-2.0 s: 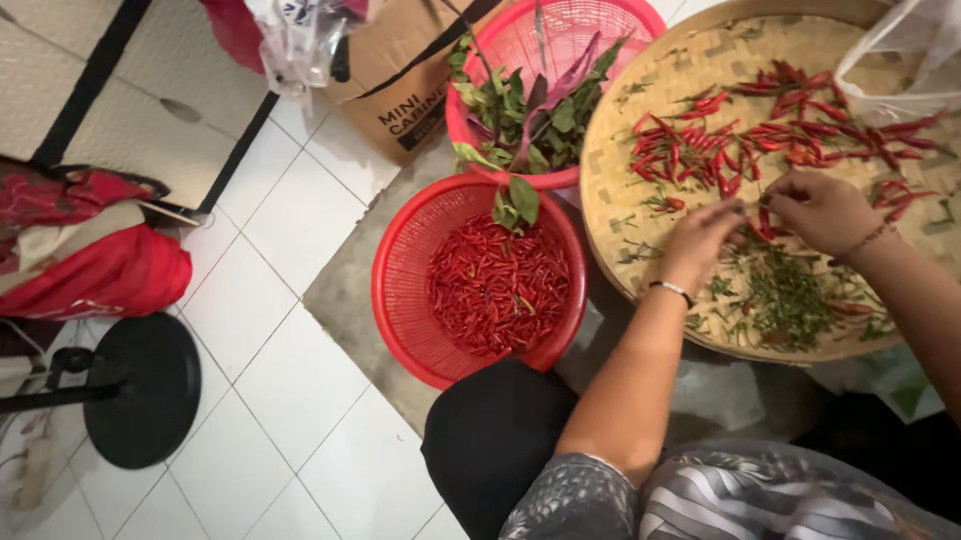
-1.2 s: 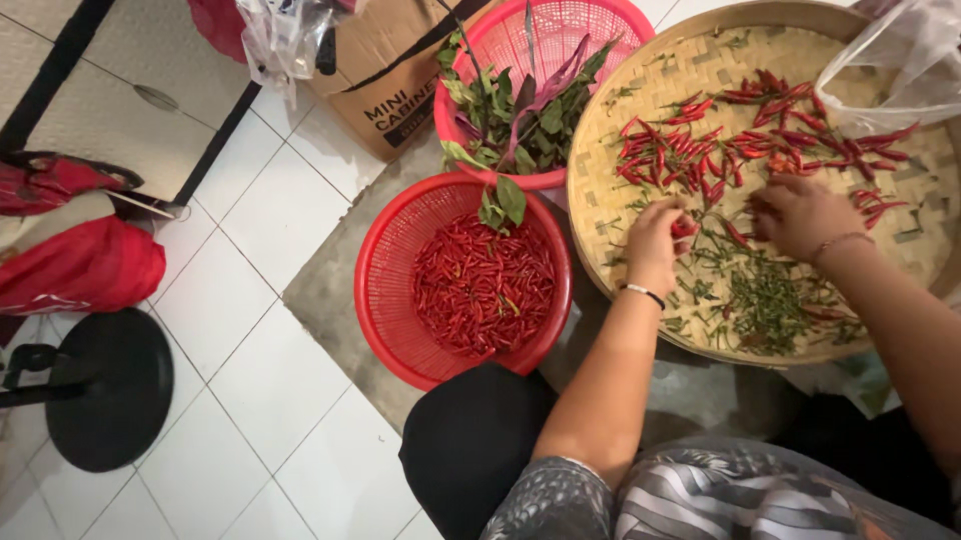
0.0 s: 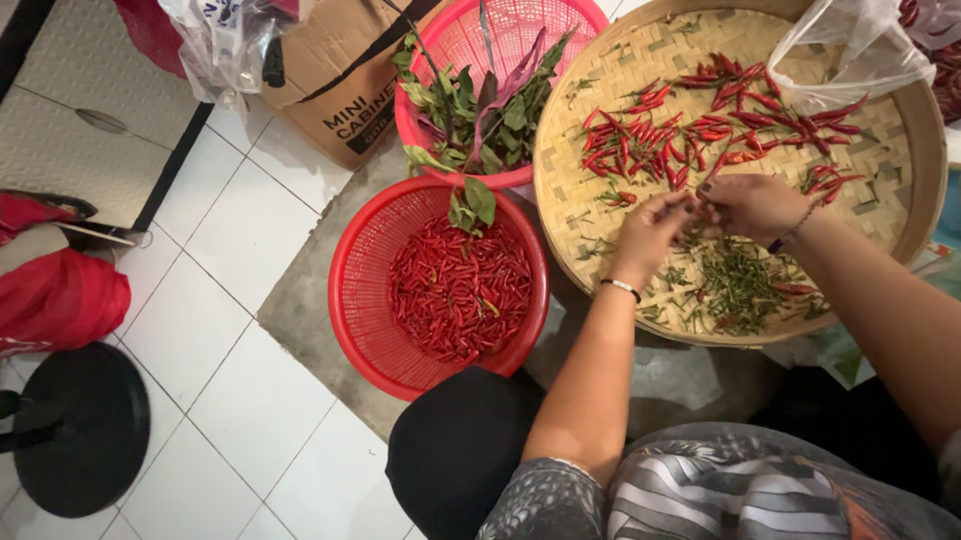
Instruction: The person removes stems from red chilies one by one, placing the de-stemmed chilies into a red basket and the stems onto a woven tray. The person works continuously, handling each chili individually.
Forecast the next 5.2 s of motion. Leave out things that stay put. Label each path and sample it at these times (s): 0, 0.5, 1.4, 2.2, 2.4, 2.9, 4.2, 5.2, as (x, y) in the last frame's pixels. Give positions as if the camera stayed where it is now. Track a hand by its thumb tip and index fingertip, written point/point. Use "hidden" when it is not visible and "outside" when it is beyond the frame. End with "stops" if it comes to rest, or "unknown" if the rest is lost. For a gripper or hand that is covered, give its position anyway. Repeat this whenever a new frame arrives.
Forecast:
handful of red chilies: (640, 225) (616, 220) (645, 223) (444, 261) hidden hidden hidden hidden
left hand: (685, 210)/(690, 200) (590, 203)/(606, 206) (640, 195)/(644, 193) (457, 234)/(439, 242) (538, 202)/(475, 195) (653, 204)/(657, 200) (629, 210)/(636, 197) (650, 202)/(654, 206)
right hand: (706, 186)/(698, 198) (773, 178)/(770, 171) (665, 201)/(665, 186) (718, 201)/(721, 190) (691, 207)/(704, 203) (684, 215)/(686, 198) (720, 193)/(722, 189) (721, 222)/(720, 210)

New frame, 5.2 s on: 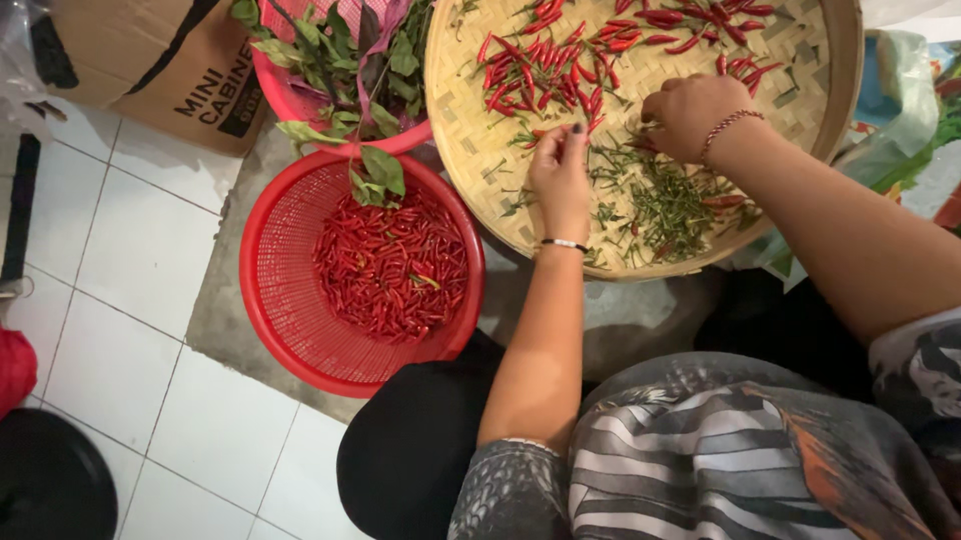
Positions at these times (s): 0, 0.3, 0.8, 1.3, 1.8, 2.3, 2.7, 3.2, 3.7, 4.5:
handful of red chilies: (570, 152) (572, 149) (571, 149) (570, 148) (591, 144) (585, 152) hidden hidden hidden hidden
left hand: (576, 128)/(582, 132) (564, 134)/(566, 126) (586, 146)/(588, 140) (585, 144)/(585, 137) (591, 139)/(593, 141) (572, 123)/(581, 132) (458, 146)/(442, 142) (392, 216)/(373, 241) (602, 131)/(545, 79) (598, 179)/(605, 148)
right hand: (655, 136)/(652, 121) (646, 137)/(643, 126) (649, 102)/(643, 89) (628, 135)/(633, 127) (618, 151)/(619, 137) (601, 148)/(604, 132) (632, 145)/(637, 129) (657, 146)/(648, 136) (640, 124)/(645, 105) (621, 177)/(619, 150)

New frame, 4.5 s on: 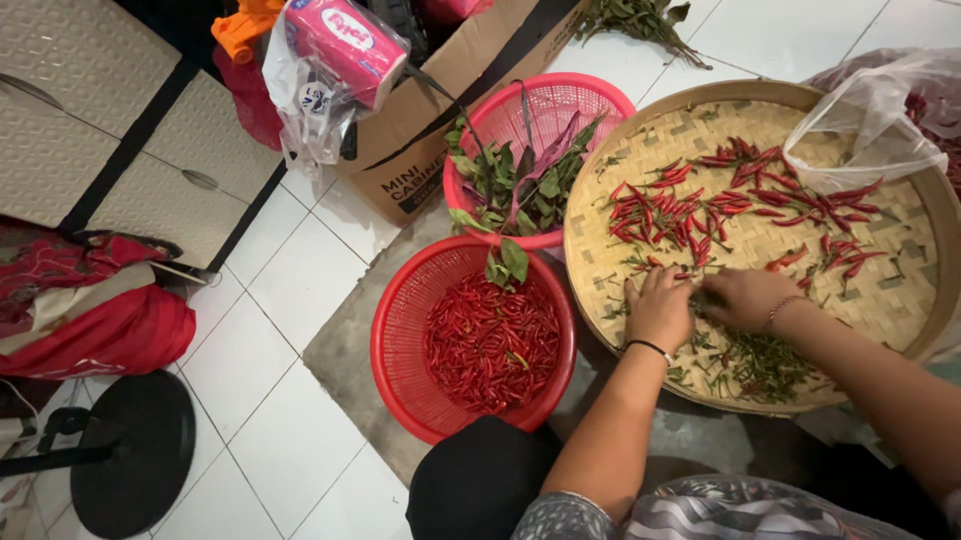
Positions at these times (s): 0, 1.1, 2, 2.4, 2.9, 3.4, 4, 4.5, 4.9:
left hand: (683, 307)/(694, 284) (641, 268)/(640, 258) (636, 256)/(641, 259) (627, 259)/(628, 252) (667, 261)/(671, 255) (664, 263)/(672, 252) (656, 270)/(657, 255) (639, 263)/(644, 259) (654, 276)/(659, 262)
right hand: (705, 312)/(707, 291) (730, 254)/(732, 254) (663, 282)/(661, 278) (650, 223)/(658, 218) (674, 238)/(675, 247) (702, 251)/(696, 258) (697, 259)/(696, 256) (691, 270)/(680, 264) (680, 264)/(679, 260)

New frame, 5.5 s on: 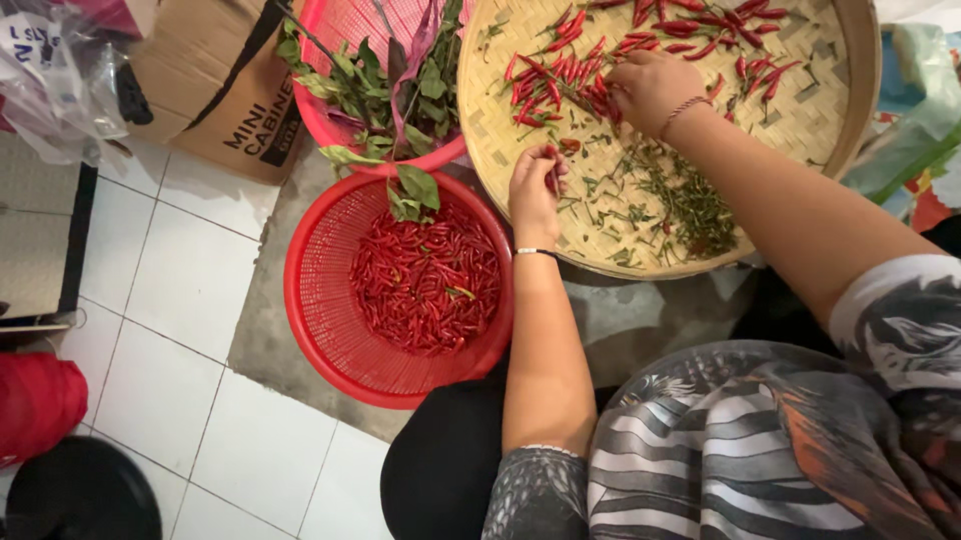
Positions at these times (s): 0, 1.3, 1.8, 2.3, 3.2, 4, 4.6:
left hand: (549, 158)/(553, 147) (575, 153)/(578, 146) (527, 146)/(533, 134) (561, 146)/(564, 147) (535, 147)/(541, 151) (551, 145)/(554, 150) (440, 182)/(410, 180)
right hand: (613, 90)/(609, 75) (578, 136)/(581, 147) (594, 160)/(586, 153) (588, 151)/(582, 148) (578, 151)/(573, 145) (581, 152)/(576, 144) (562, 152)/(564, 144)

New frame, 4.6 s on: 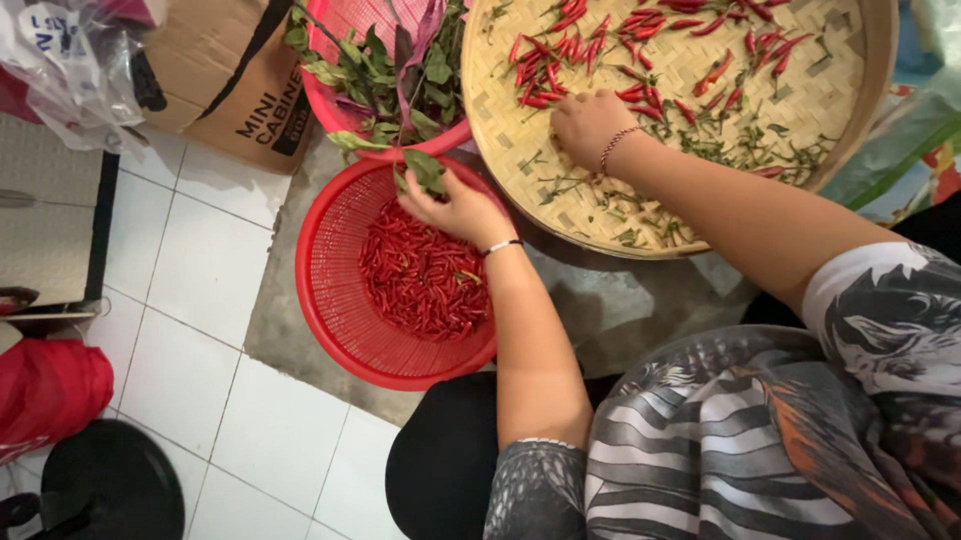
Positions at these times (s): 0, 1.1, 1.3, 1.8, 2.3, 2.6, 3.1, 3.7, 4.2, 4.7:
left hand: (440, 172)/(410, 170) (546, 167)/(545, 161) (465, 177)/(455, 163) (522, 143)/(503, 127) (590, 139)/(585, 128) (584, 143)/(579, 132) (600, 133)/(600, 123) (559, 137)/(561, 128) (593, 135)/(596, 121) (563, 142)/(569, 132)
right hand: (565, 139)/(568, 130) (632, 136)/(631, 137) (664, 111)/(666, 109) (642, 100)/(655, 93) (648, 99)/(647, 96) (631, 111)/(635, 105) (609, 114)/(608, 116) (618, 126)/(614, 118) (612, 118)/(604, 110) (616, 108)/(618, 101)

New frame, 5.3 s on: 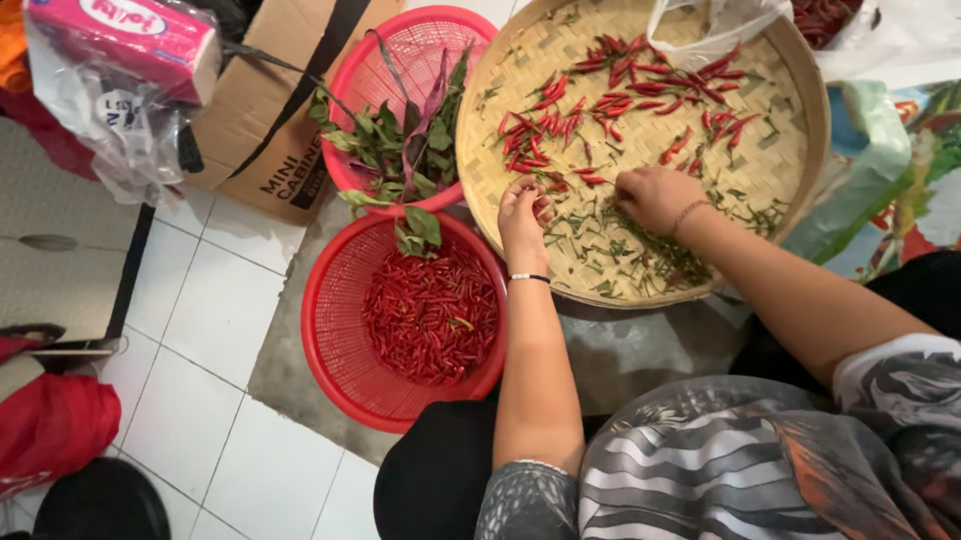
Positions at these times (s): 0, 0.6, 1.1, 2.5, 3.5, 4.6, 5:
handful of red chilies: (539, 207) hidden hidden (557, 219) hidden (608, 220) (612, 227)
left hand: (530, 191)/(531, 183) (617, 190)/(620, 179) (589, 181)/(594, 179) (548, 190)/(557, 184) (621, 191)/(624, 187) (609, 208)/(610, 200) (605, 201)/(610, 203)
right hand: (622, 202)/(625, 194) (616, 184)/(614, 178) (618, 195)/(611, 190) (689, 154)/(682, 146) (641, 203)/(640, 198) (667, 201)/(674, 198) (637, 216)/(638, 210)

